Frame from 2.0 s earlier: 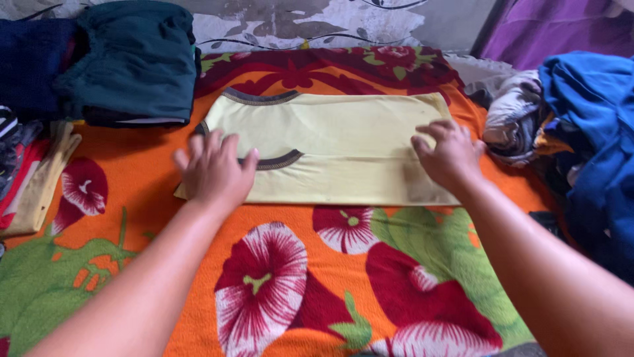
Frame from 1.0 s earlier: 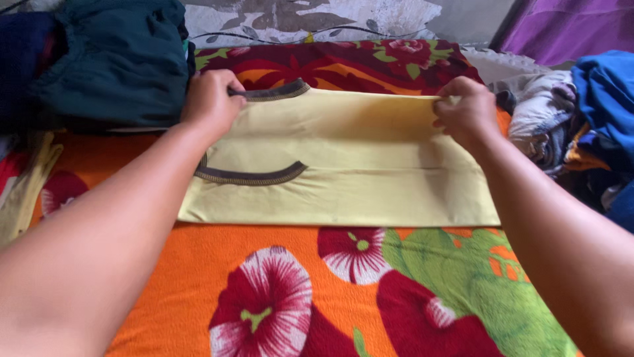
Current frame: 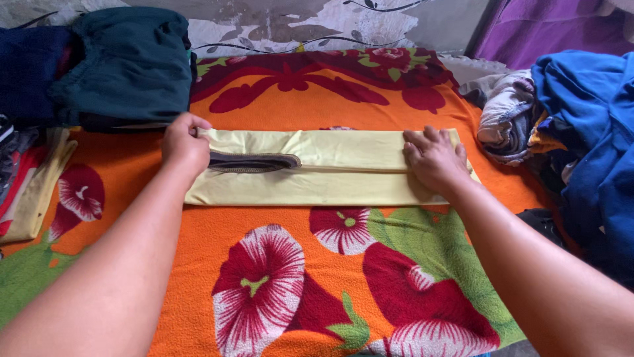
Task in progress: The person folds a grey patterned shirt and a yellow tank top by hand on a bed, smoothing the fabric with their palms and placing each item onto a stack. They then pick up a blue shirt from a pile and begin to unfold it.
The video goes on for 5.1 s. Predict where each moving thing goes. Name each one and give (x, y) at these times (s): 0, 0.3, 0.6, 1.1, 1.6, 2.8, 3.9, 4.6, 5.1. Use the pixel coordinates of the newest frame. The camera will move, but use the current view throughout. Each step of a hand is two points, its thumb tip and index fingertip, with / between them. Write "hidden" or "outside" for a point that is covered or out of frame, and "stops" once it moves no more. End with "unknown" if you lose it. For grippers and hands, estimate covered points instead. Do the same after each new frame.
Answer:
yellow tank top with dark trim: (327, 168) (327, 168) (326, 167) (330, 168) (328, 168) (327, 170) (327, 170) (327, 170) (340, 170)
left hand: (205, 141)/(204, 124) (200, 143)/(197, 127) (202, 131)/(197, 120) (206, 121)/(196, 129) (202, 120)/(191, 131) (269, 152)/(246, 121) (250, 144)/(240, 121) (244, 145)/(237, 119) (329, 147)/(311, 122)
right hand: (408, 146)/(407, 135) (406, 150)/(408, 130) (407, 147)/(410, 132) (438, 130)/(446, 132) (438, 132)/(449, 131) (397, 144)/(404, 123) (322, 160)/(321, 136) (401, 160)/(405, 138) (460, 145)/(478, 146)

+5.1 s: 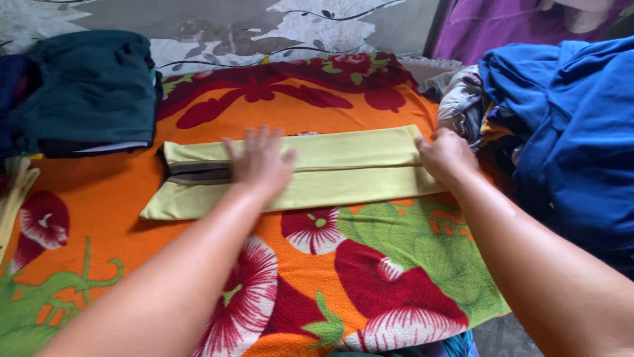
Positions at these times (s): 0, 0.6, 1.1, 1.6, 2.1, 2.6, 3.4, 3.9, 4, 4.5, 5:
yellow tank top with dark trim: (305, 171) (294, 173) (292, 172) (294, 177) (261, 169) (248, 174) (261, 172) (272, 172) (270, 170) (256, 167) (232, 176)
left hand: (293, 150)/(276, 127) (359, 182)/(349, 154) (360, 183)/(349, 153) (267, 130)/(290, 141) (285, 161)/(283, 166) (297, 153)/(286, 129) (294, 155)/(279, 133) (273, 159)/(266, 142) (287, 179)/(276, 151) (281, 172)/(270, 151) (164, 144)/(177, 144)
right hand: (418, 138)/(436, 139) (405, 151)/(428, 140) (408, 131)/(409, 128) (328, 115)/(331, 103) (305, 142)/(309, 138) (322, 154)/(328, 133) (321, 155)/(328, 137) (337, 157)/(353, 170) (332, 158)/(351, 158) (318, 128)/(310, 130) (233, 111)/(240, 105)

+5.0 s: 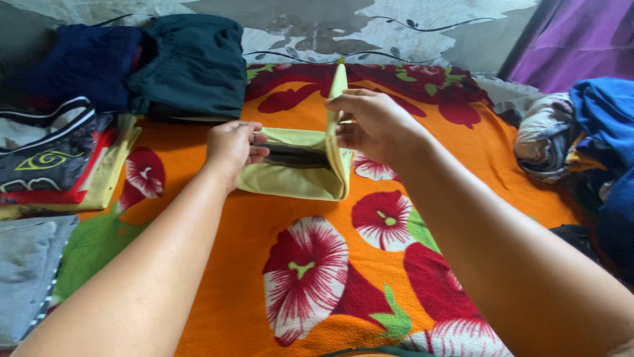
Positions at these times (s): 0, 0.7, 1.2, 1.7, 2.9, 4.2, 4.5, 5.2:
yellow tank top with dark trim: (302, 164) (284, 160) (279, 158) (285, 163) (281, 108) (321, 185) (322, 186) (316, 177)
left hand: (251, 125)/(261, 127) (262, 145)/(256, 152) (249, 149)/(243, 147) (279, 149)/(268, 124) (266, 129)/(286, 138) (299, 171)/(307, 163) (290, 198)/(281, 206) (318, 180)/(305, 153)
right hand: (331, 102)/(334, 98) (314, 124)/(305, 116) (297, 155)/(304, 132) (293, 160)/(305, 129) (300, 146)/(311, 114) (364, 176)/(357, 167) (369, 184)/(373, 187) (324, 184)/(330, 178)

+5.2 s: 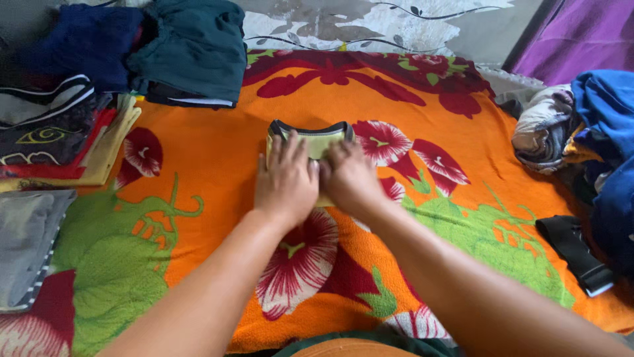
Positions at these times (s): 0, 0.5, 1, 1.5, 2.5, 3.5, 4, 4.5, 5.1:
yellow tank top with dark trim: (313, 159) (313, 159) (318, 169) (315, 166) (106, 123) (60, 127) (38, 112) stops
left hand: (314, 161)/(303, 134) (317, 175)/(307, 143) (278, 174)/(262, 182) (280, 162)/(273, 164) (10, 145)/(44, 109) outside (46, 107)/(23, 74) (223, 131)/(224, 105) (425, 168)/(439, 144)
right hand: (321, 167)/(328, 161) (323, 173)/(332, 146) (369, 164)/(374, 174) (345, 162)/(345, 166) (133, 137)/(111, 101) (68, 130)/(78, 111) (123, 121)/(122, 128) (265, 116)/(261, 119) (537, 152)/(553, 128)

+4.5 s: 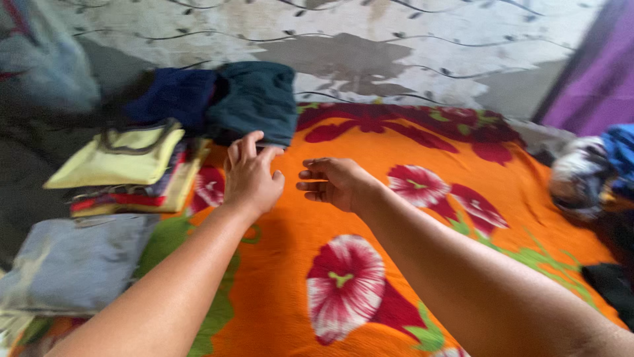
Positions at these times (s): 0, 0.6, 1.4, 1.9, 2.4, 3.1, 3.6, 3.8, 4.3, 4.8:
blue shirt with red print: outside outside outside outside (529, 186) (399, 182) (360, 180) (348, 185) (350, 181) (363, 181)
left hand: (278, 174)/(279, 153) (456, 208)/(468, 187) (523, 251)/(546, 206) (555, 253)/(550, 193) (464, 148)/(484, 149) (352, 155)/(364, 168) (289, 158)/(307, 185) (297, 179)/(298, 187) (379, 211)/(345, 199) (351, 182)/(365, 177)
right hand: (311, 161)/(307, 164) (563, 195)/(576, 173) outside (572, 176)/(580, 177) (500, 200)/(516, 165) (441, 172)/(412, 174) (438, 150)/(400, 159) (386, 184)/(377, 180) (401, 161)/(392, 163) (438, 140)/(430, 131)

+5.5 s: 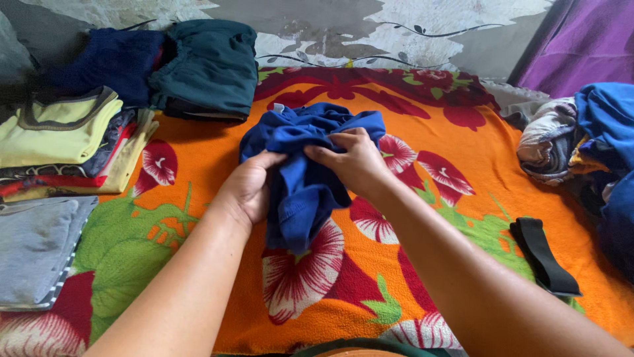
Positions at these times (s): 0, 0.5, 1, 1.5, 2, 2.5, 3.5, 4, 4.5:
blue shirt with red print: (305, 169) (298, 178) (302, 185) (299, 187) (313, 195) (308, 194) (319, 195) (307, 189) (324, 178)
left hand: (287, 150)/(306, 145) (261, 130)/(274, 128) (290, 154)/(298, 156) (278, 115)/(292, 126) (277, 151)/(272, 121) (266, 123)/(287, 128) (292, 134)/(303, 136) (275, 111)/(292, 120) (280, 84)/(287, 88)
right hand: (310, 149)/(328, 143) (363, 128)/(362, 129) (378, 116)/(370, 128) (327, 168)/(334, 139) (380, 142)/(360, 142) (340, 177)/(343, 156) (383, 114)/(345, 134) (369, 146)/(347, 139) (400, 105)/(371, 103)

